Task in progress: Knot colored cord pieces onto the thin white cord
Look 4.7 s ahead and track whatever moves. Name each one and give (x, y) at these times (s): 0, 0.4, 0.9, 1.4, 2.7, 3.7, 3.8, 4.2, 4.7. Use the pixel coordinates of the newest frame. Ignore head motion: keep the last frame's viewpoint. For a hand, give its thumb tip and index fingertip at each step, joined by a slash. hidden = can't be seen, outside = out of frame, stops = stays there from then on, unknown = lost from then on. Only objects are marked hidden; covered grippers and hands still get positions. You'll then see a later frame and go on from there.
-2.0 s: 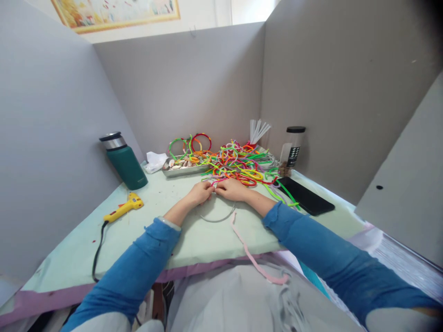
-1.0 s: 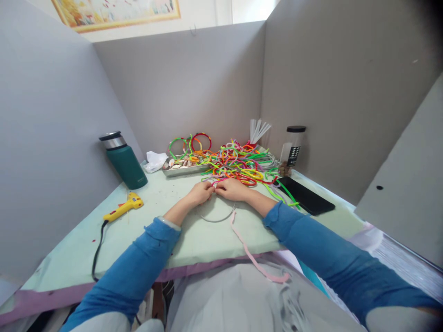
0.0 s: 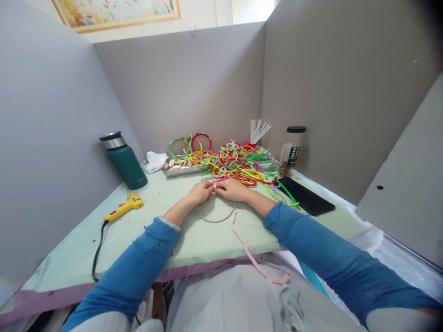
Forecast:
left hand: (213, 189)/(212, 194) (214, 188)/(212, 193) (214, 188)/(212, 194) (214, 187)/(213, 191) (214, 186)/(212, 186) (213, 186)/(214, 184) (213, 186)/(214, 184) (214, 187)/(216, 187) (213, 187)/(215, 183)

